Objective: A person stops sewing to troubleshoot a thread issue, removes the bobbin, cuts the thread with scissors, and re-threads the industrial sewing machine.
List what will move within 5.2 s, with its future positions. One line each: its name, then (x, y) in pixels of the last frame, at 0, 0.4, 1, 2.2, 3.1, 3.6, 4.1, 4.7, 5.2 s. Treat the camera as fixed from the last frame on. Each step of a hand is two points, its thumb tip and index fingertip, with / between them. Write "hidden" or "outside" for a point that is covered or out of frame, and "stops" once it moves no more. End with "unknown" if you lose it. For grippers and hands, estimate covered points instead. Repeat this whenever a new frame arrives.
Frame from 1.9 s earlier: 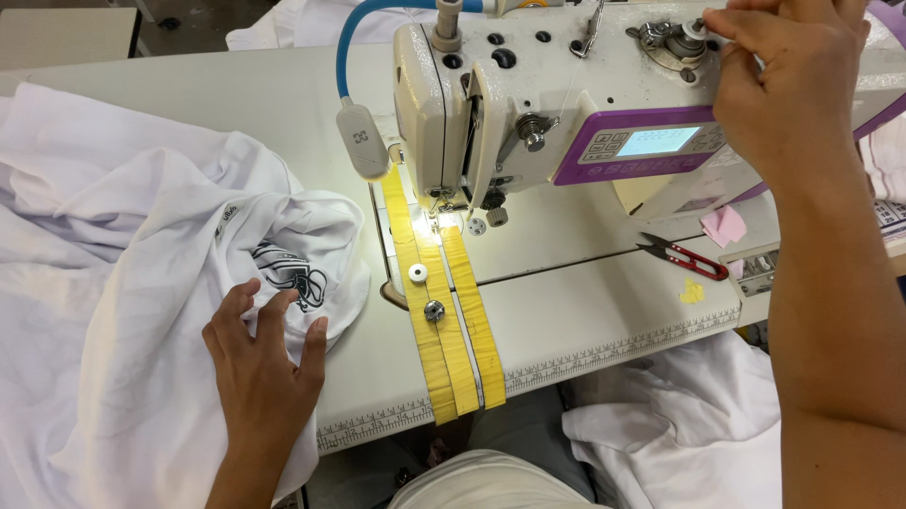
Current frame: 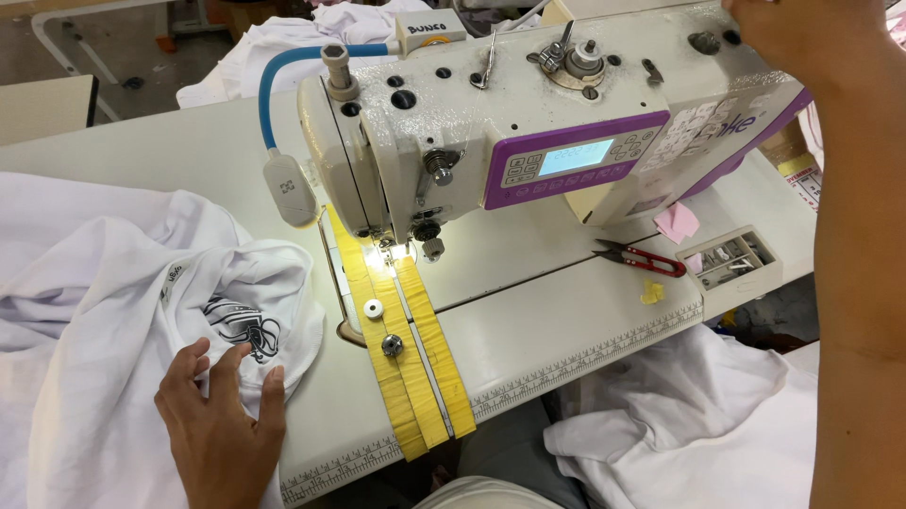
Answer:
white sewing thread: hidden hidden (620, 174) (519, 203) (602, 246) (530, 245) (530, 251) (530, 265) (540, 284)
left hand: (274, 371)/(247, 350) (286, 378)/(268, 361) (579, 226)/(575, 254) (479, 285)/(477, 301) (547, 422)/(549, 421) (430, 400)/(433, 398) (430, 405)/(432, 401) stops

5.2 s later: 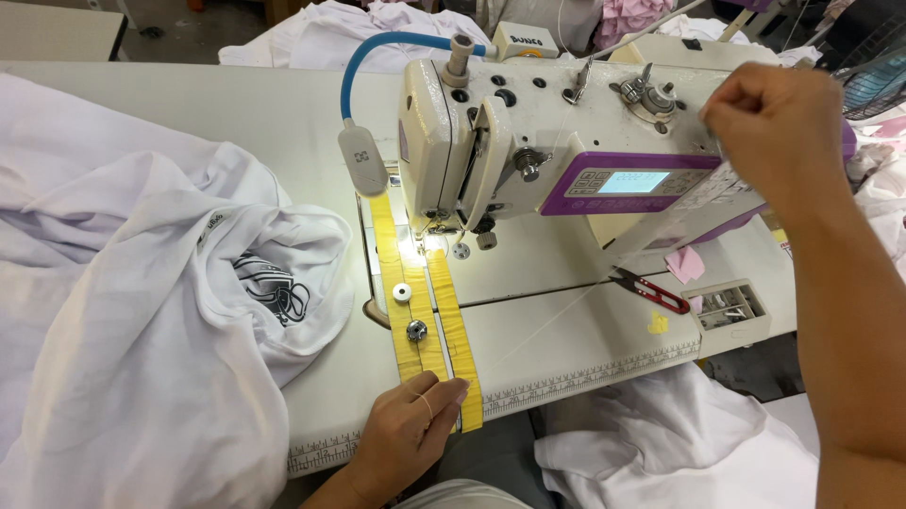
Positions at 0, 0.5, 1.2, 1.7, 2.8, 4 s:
white sewing thread: (583, 294) (569, 274) (569, 282) (570, 271) (578, 296) (578, 300)
right hand: (709, 112)/(701, 119) (674, 119)/(665, 132) (679, 114)/(669, 126) (676, 70)/(663, 80) (712, 99)/(699, 106) (680, 117)/(670, 129)

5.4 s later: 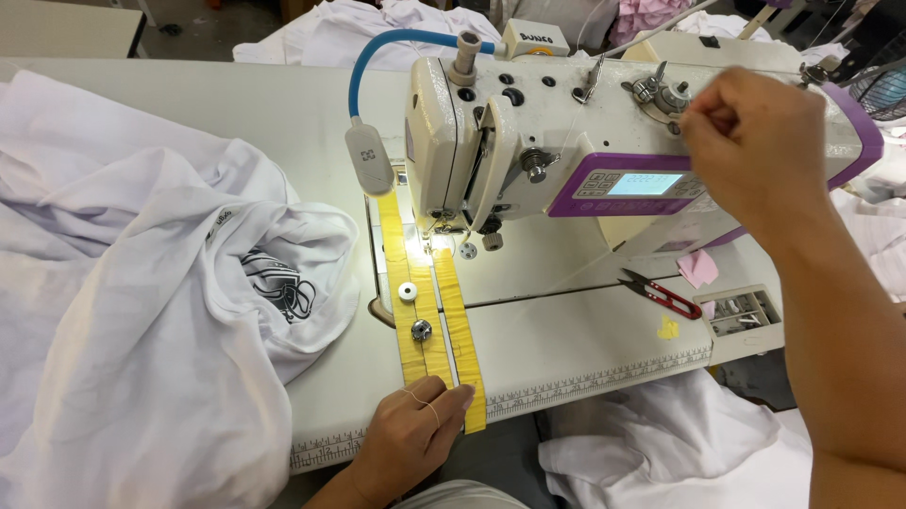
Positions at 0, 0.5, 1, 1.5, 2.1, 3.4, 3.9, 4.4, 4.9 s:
red-handled thread snips: (662, 294) (662, 294) (662, 294) (662, 294) (662, 294) (641, 288) (744, 205) (710, 113) (587, 316)
white sewing thread: (586, 288) (595, 269) (644, 229) (627, 198) (629, 205) (632, 207) (650, 184) (639, 240) (492, 340)
left hand: (465, 400)/(468, 394) (488, 388)/(493, 386) (590, 271)/(597, 275) (599, 232)/(612, 240) (608, 250)/(614, 250) (605, 255)/(619, 251) (629, 211)/(638, 221) (644, 234)/(655, 243) (576, 295)/(585, 300)
right hand: (701, 115)/(690, 128) (698, 65)/(691, 71) (644, 304)/(654, 324) (684, 222)/(666, 219) (714, 87)/(657, 53) (655, 307)/(645, 292) (711, 205)/(747, 189) (695, 120)/(729, 128) (548, 325)/(538, 309)

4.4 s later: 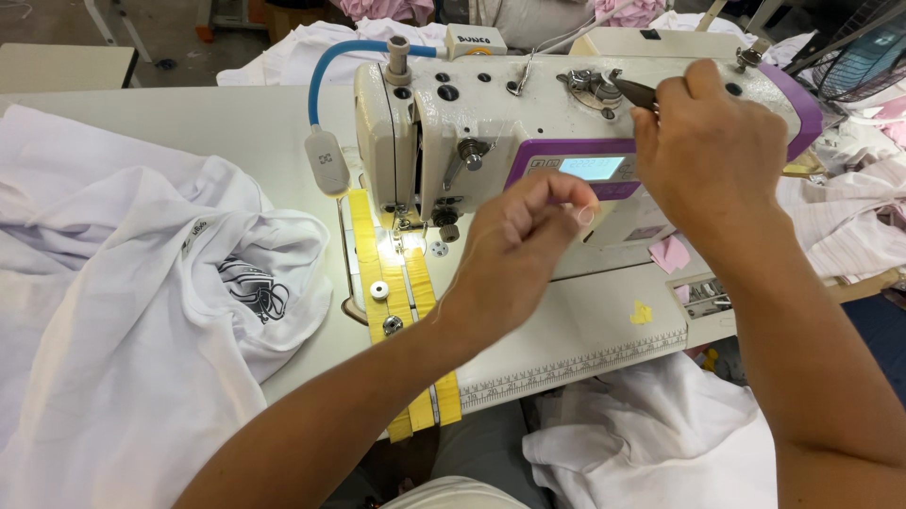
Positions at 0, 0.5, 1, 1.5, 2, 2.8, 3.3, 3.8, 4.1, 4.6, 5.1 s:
red-handled thread snips: (648, 99) (549, 296) (660, 285) (519, 350) (516, 343) (473, 377) (495, 366) (464, 366) (492, 356) (476, 353) (490, 349)
white sewing thread: (578, 215) (451, 317) (563, 309) (470, 363) (439, 364) (414, 354) (437, 378) (418, 334) (436, 363) (425, 341) (434, 364)
left hand: (582, 209)/(592, 217) (526, 270)/(534, 275) (351, 379)/(377, 353) (488, 387)/(485, 392) (429, 364)/(438, 358) (392, 338)/(400, 364) (428, 388)/(432, 391) (419, 354)/(425, 364) (422, 371)/(430, 371) (414, 347)/(430, 341) (422, 375)/(440, 378)
right hand: (640, 107)/(671, 113) (513, 306)/(504, 292) (608, 274)/(609, 280) (476, 346)/(470, 351) (465, 372)/(451, 316) (432, 373)/(441, 386) (449, 368)/(449, 382) (420, 369)/(432, 377) (444, 362)/(449, 370) (428, 364)/(431, 366) (442, 358)/(445, 370)

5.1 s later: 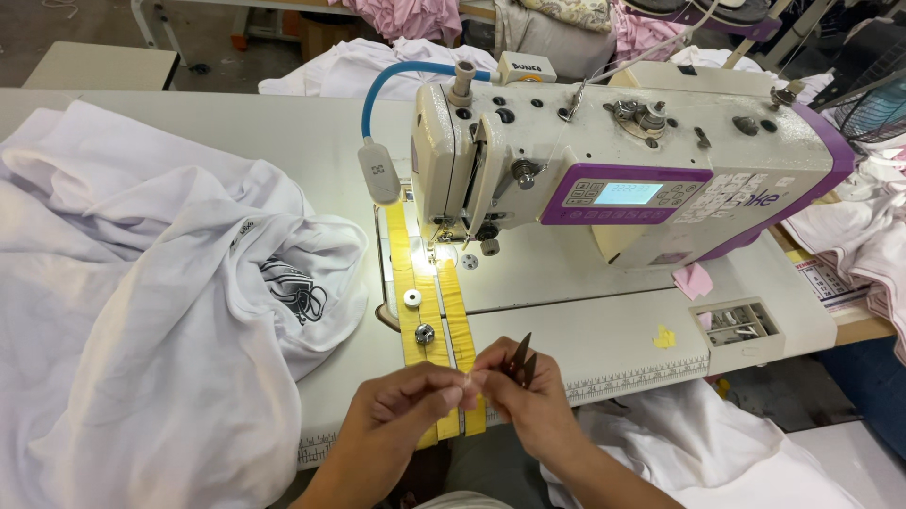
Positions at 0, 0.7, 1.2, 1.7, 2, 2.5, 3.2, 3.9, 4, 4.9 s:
red-handled thread snips: (518, 368) (512, 376) (520, 375) (516, 378) (509, 384) (507, 388) (486, 417) (490, 433) (490, 433) (487, 446)
white sewing thread: (467, 379) (465, 364) (469, 376) (465, 383) (468, 380) (471, 381) (461, 369) (469, 397) (470, 398) (470, 406)
left hand: (458, 389)/(474, 393) (452, 381)/(469, 363) (464, 390)/(471, 365) (460, 388)/(466, 394) (459, 383)/(466, 385) (471, 391)/(482, 368) (442, 376)/(464, 360) (464, 400)/(470, 396) (467, 402)/(471, 402) (475, 412)/(472, 420)
right hand: (473, 373)/(475, 385) (465, 386)/(469, 369) (475, 378)/(480, 381) (478, 378)/(485, 385) (474, 382)/(477, 396) (475, 382)/(477, 394) (480, 393)/(445, 426) (490, 399)/(456, 464) (490, 402)/(458, 465) (481, 416)/(467, 472)

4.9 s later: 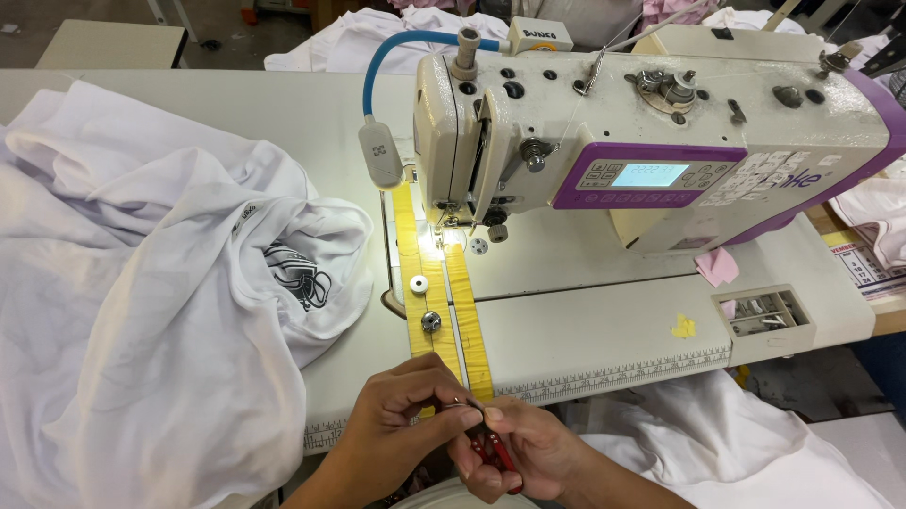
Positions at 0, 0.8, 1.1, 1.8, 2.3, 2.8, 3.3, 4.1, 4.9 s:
white sewing thread: (471, 404) (472, 404) (472, 402) (469, 396) (471, 402) (468, 395) (472, 408) (466, 394) (458, 383)
left hand: (476, 410)/(473, 418) (472, 407)/(470, 414) (472, 407)/(473, 412) (465, 399)/(465, 399) (470, 408)/(482, 409) (464, 401)/(460, 405) (472, 412)/(480, 414) (461, 400)/(471, 399) (443, 384)/(448, 394)

